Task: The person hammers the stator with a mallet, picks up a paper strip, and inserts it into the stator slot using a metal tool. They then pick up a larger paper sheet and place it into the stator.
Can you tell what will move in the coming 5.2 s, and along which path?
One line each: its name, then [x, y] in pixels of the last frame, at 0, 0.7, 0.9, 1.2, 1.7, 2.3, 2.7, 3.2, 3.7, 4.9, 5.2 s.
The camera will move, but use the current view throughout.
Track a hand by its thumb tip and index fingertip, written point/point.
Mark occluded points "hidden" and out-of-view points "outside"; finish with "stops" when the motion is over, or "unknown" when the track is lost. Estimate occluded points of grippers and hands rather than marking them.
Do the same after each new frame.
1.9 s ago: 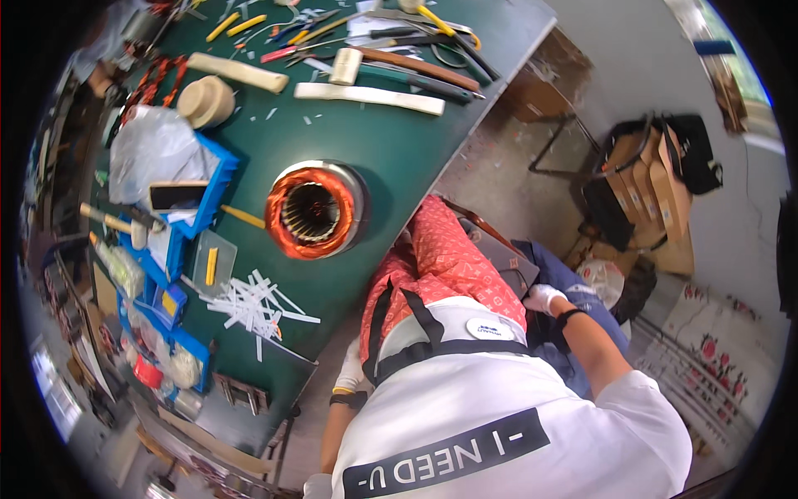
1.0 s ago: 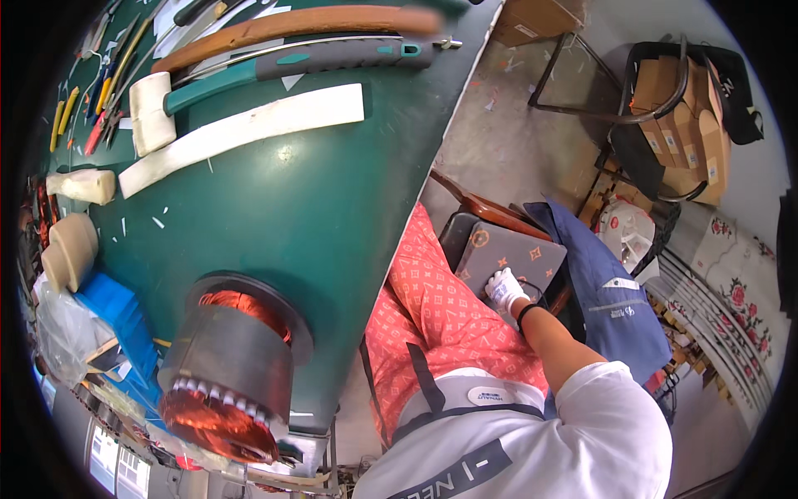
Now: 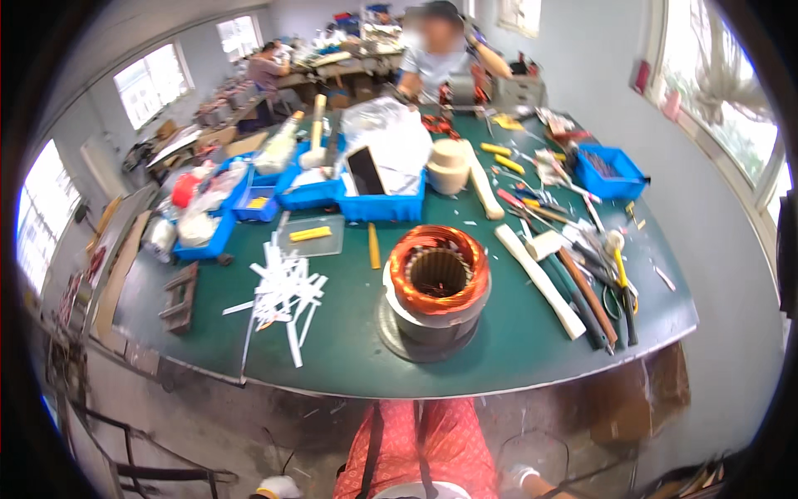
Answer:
left hand: [295, 488]/[293, 491] [356, 483]/[354, 484] [351, 478]/[347, 479] [356, 467]/[354, 463] [353, 495]/[353, 493] [347, 461]/[347, 454] [348, 434]/[344, 422] [293, 484]/[289, 480] outside [456, 331]/[434, 297] [470, 327]/[442, 301]
right hand: [503, 477]/[506, 473] [501, 494]/[502, 493] [494, 494]/[495, 492] [491, 489]/[491, 487] outside outside/[507, 496] [507, 451]/[511, 445] [556, 433]/[542, 418] [637, 316]/[623, 300] [563, 333]/[556, 309] [607, 264]/[603, 260]

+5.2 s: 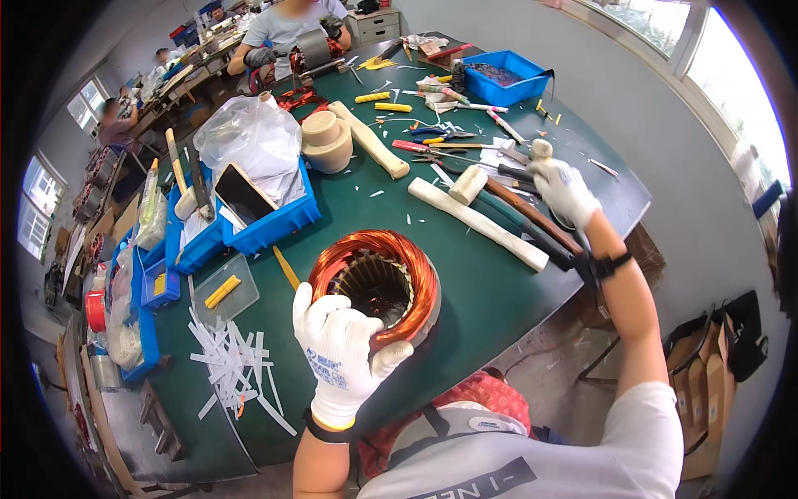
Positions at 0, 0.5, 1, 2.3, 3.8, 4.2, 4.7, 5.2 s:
long flat metal tool: hidden hidden hidden [545, 210] [492, 192] [491, 193] [488, 196] [486, 201]
bunch of white paper strips: hidden hidden hidden hidden hidden hidden [224, 339] [198, 357]
mallet with yellow and black handle: [561, 187] [564, 176] [571, 168] stops
left hand: [419, 350]/[375, 329] [408, 343]/[372, 325] [400, 339]/[368, 322] [408, 331]/[395, 309] [233, 362]/[228, 355] [229, 342]/[220, 339] [230, 356]/[222, 342] [197, 360]/[201, 357]
right hand: [538, 176]/[531, 172] [584, 199]/[581, 186] [545, 189]/[545, 179] [593, 258]/[584, 237] [516, 266]/[510, 252] stops

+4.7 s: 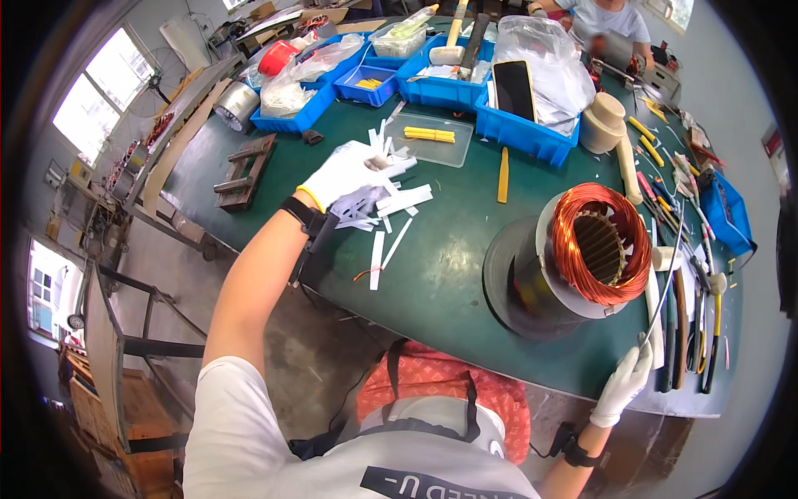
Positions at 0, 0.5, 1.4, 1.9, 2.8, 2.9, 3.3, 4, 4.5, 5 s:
long flat metal tool: [668, 282] [664, 284] [664, 276] [683, 308] [627, 281] [598, 281] [561, 312] [527, 302] [519, 319] [500, 292]
bunch of white paper strips: [391, 167] [354, 156] [406, 160] [405, 208] [541, 391] [543, 396] [535, 403] [523, 401] [521, 405] [528, 396]
left hand: [382, 183]/[385, 168] [353, 157]/[355, 159] [422, 177]/[408, 163] [408, 182]/[415, 198] [536, 411]/[521, 435] [539, 411]/[523, 434] [534, 419]/[513, 438] [531, 428]/[494, 436] [531, 436]/[495, 442] [527, 414]/[527, 417]
right hand: [637, 351]/[643, 337] [635, 350]/[643, 337] [637, 346]/[643, 333] [642, 362]/[645, 349] [550, 399]/[569, 356] [545, 407]/[554, 370] [537, 404]/[539, 385] [533, 403]/[529, 377] [524, 405]/[525, 382] [526, 407]/[529, 400]

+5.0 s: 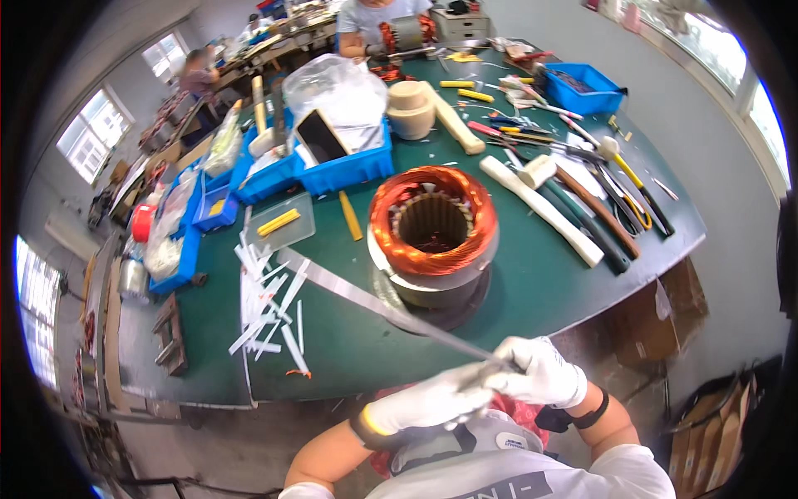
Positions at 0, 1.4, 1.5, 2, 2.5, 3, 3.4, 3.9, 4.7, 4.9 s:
stator with copper windings: [433, 237] [434, 228] [433, 226] [431, 225] [425, 231] [434, 235] [425, 238] [417, 229] [426, 229] [420, 226]
long flat metal tool: [393, 312] [561, 211] [558, 207] [569, 206] [544, 304] [539, 294] [530, 295] [500, 215] [514, 208] [576, 218]
bunch of white paper strips: [484, 374] [473, 302] [473, 299] [477, 283] [488, 258] [515, 244] [504, 250] [448, 287] [471, 265] [473, 261]
left hand: [493, 389]/[502, 389] [440, 316]/[442, 302] [441, 315]/[444, 299] [429, 300]/[435, 283] [457, 293]/[456, 278] [481, 299]/[464, 273] [469, 302]/[459, 283] [420, 301]/[418, 283] [435, 289]/[440, 269] [430, 292]/[435, 270]
right hand: [487, 384]/[488, 376] [510, 282]/[504, 280] [510, 281]/[504, 278] [559, 266]/[536, 272] [630, 355]/[612, 323] [584, 307]/[577, 295] [576, 316]/[575, 307] [483, 287]/[481, 273] [501, 242]/[493, 248] [577, 266]/[562, 248]

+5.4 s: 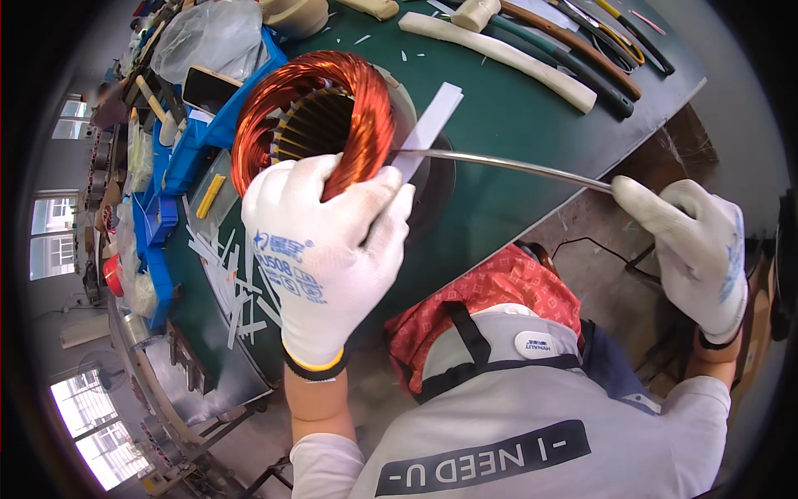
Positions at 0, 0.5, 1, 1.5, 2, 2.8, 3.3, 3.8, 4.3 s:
stator with copper windings: [327, 135] [337, 141] [311, 141] [327, 132] [322, 148] [375, 161] [342, 152] [318, 132] [325, 153]
long flat metal tool: [514, 165] [520, 153] [558, 138] [535, 153] [553, 175] [545, 169] [542, 167] [552, 143] [510, 162]
bunch of white paper strips: [425, 132] [441, 103] [406, 179] [417, 119] [435, 120] [439, 116] [442, 114] [415, 107] [434, 116]
left hand: [389, 196]/[386, 173] [418, 194]/[383, 173] [367, 231]/[352, 206] [379, 189]/[368, 170] [410, 210]/[401, 193] [440, 213]/[412, 186] [418, 219]/[387, 189] [400, 181]/[387, 163] [414, 204]/[394, 192]
right hand: [670, 230]/[630, 186] [579, 172]/[560, 158] [656, 209]/[637, 179] [660, 206]/[637, 169] [680, 227]/[654, 180] [597, 152]/[597, 156] [597, 175]/[602, 178] [670, 175]/[673, 172] [631, 176]/[633, 165]

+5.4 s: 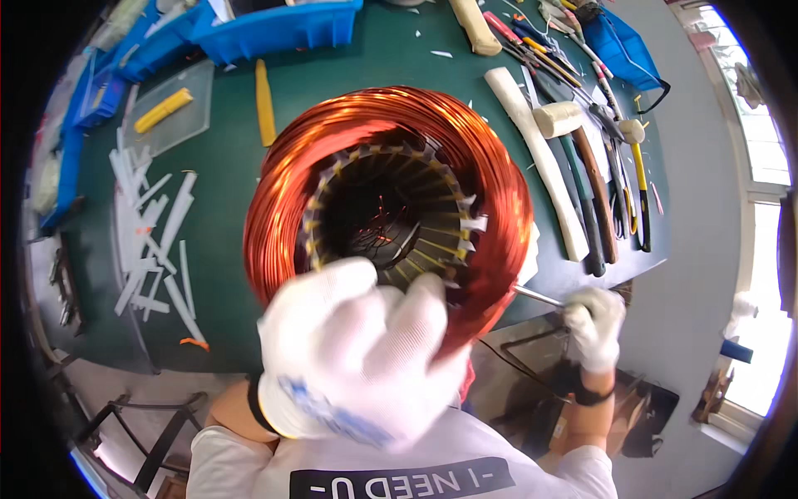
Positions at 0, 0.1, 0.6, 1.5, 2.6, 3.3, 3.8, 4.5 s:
stator with copper windings: [389, 222] [395, 212] [425, 205] [416, 228] [442, 206] [401, 206] [406, 206] [442, 188]
long flat metal tool: [534, 294] [561, 302] [556, 294] hidden [571, 271] [549, 283] [531, 291] [559, 286]
bunch of white paper strips: [530, 256] [502, 312] [511, 252] hidden [516, 251] [541, 260] [535, 265] [536, 247]
left hand: [445, 336]/[436, 303] [404, 343]/[414, 300] [432, 303]/[435, 289] [463, 317]/[455, 305] [430, 297]/[439, 273] [443, 323]/[459, 303] [437, 313]/[455, 303] [464, 288]/[466, 281]
right hand: [563, 308]/[567, 309] [598, 336]/[598, 338] [621, 363]/[627, 362] [558, 284]/[553, 284] [633, 348]/[637, 344] [573, 291]/[578, 290] [559, 308]/[560, 311] [624, 352]/[627, 354]

